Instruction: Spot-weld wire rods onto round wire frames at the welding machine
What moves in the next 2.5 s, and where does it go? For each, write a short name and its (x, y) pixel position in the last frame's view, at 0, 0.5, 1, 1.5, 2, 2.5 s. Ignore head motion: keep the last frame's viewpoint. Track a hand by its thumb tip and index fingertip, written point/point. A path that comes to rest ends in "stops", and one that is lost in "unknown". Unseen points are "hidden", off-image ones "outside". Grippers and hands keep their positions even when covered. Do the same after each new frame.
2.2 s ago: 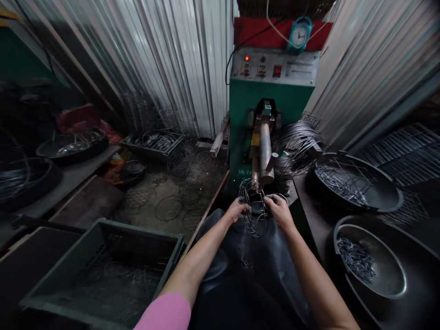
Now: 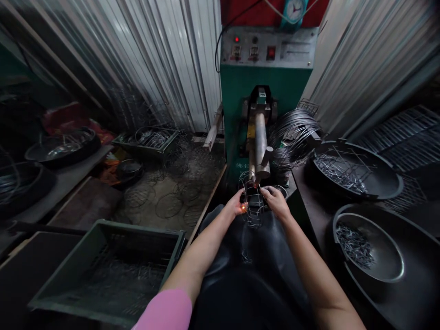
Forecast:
left hand: (244, 190)/(248, 198) (247, 207)/(247, 193) (251, 206)/(246, 191) stops
right hand: (262, 192)/(261, 195) (265, 209)/(265, 212) (263, 205)/(263, 208) (261, 189)/(260, 193) (262, 199)/(262, 201) (264, 207)/(263, 207)

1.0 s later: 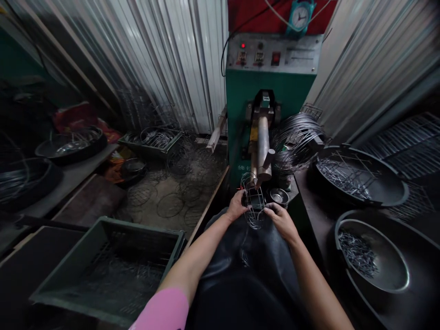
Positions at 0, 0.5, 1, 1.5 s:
right hand: (264, 206)/(264, 209) (262, 190)/(261, 194) (263, 199)/(263, 202) (265, 208)/(263, 208)

